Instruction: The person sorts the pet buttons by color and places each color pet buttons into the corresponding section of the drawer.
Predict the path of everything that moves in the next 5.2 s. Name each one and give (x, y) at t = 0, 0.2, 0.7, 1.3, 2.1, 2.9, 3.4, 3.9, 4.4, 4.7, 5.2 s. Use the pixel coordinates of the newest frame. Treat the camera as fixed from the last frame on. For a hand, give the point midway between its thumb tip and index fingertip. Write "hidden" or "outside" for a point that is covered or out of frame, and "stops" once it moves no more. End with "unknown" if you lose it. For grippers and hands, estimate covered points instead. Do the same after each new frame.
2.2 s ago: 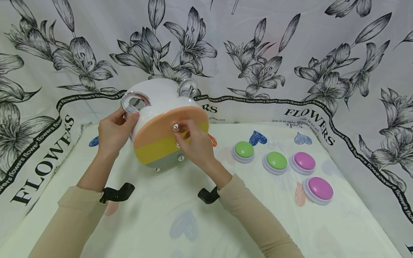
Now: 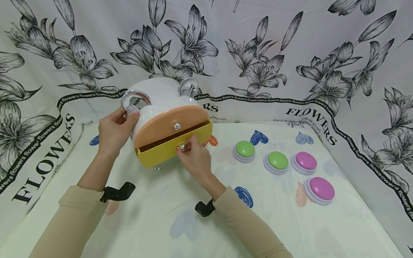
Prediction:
yellow drawer: (174, 147) (176, 148) (178, 152) (180, 155) (183, 160) (185, 162) stops
right hand: (177, 148) (179, 150) (182, 156) (186, 162) (190, 170) (193, 177) (194, 179) (194, 180) (200, 177) (213, 166) (237, 143)

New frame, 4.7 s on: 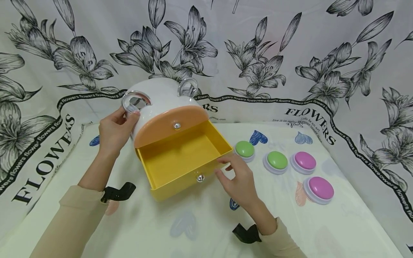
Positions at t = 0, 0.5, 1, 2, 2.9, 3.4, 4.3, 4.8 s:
green pet button: (245, 150) (245, 150) (245, 150) (244, 150) (244, 149) (246, 139) (237, 125) (214, 131)
right hand: (213, 166) (237, 142) (240, 140) (243, 148) (242, 148) (243, 138) (234, 125) (211, 131)

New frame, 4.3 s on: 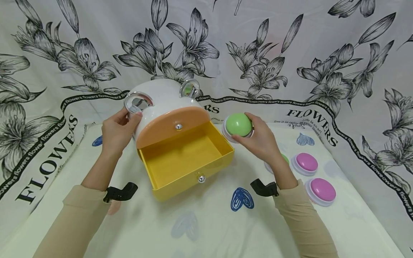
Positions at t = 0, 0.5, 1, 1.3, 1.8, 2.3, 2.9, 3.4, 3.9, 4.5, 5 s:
green pet button: (238, 126) (216, 132) (198, 142) (189, 147) (175, 158) (165, 164) (163, 165) (164, 166) stops
right hand: (235, 125) (212, 132) (192, 142) (183, 149) (170, 160) (160, 166) (159, 165) (161, 166) (162, 158) (181, 148) (223, 141)

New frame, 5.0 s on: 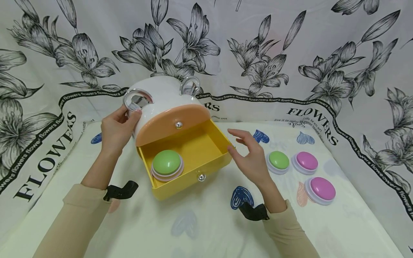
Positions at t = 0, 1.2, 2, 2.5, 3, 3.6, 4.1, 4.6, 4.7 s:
green pet button: (278, 161) (278, 161) (279, 161) (279, 161) (279, 156) (274, 142) (263, 134) (245, 127) (240, 126)
right hand: (224, 140) (275, 152) (278, 161) (278, 161) (280, 154) (274, 142) (261, 132) (243, 126) (239, 126)

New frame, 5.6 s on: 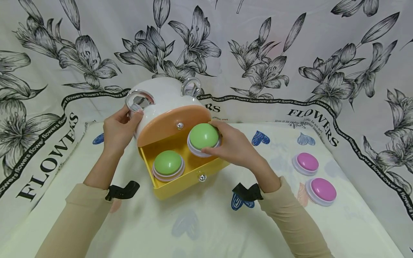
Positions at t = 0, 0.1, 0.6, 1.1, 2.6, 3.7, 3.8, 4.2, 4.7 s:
green pet button: (204, 138) (201, 141) (197, 146) (196, 147) (202, 150) stops
right hand: (201, 137) (198, 140) (193, 146) (193, 148) (192, 142) (209, 161) (208, 165) (203, 179) (197, 180)

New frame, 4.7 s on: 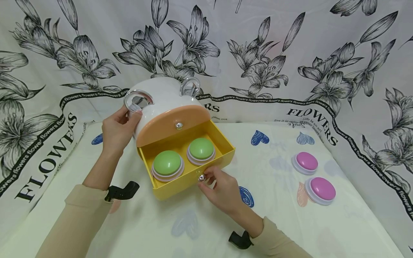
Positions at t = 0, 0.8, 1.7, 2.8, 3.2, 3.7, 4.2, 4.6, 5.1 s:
yellow drawer: (188, 167) (187, 167) (182, 156) (175, 146) stops
right hand: (196, 181) (196, 178) (187, 161) (177, 147) (175, 144) (175, 144) (175, 144) (177, 149) (178, 159)

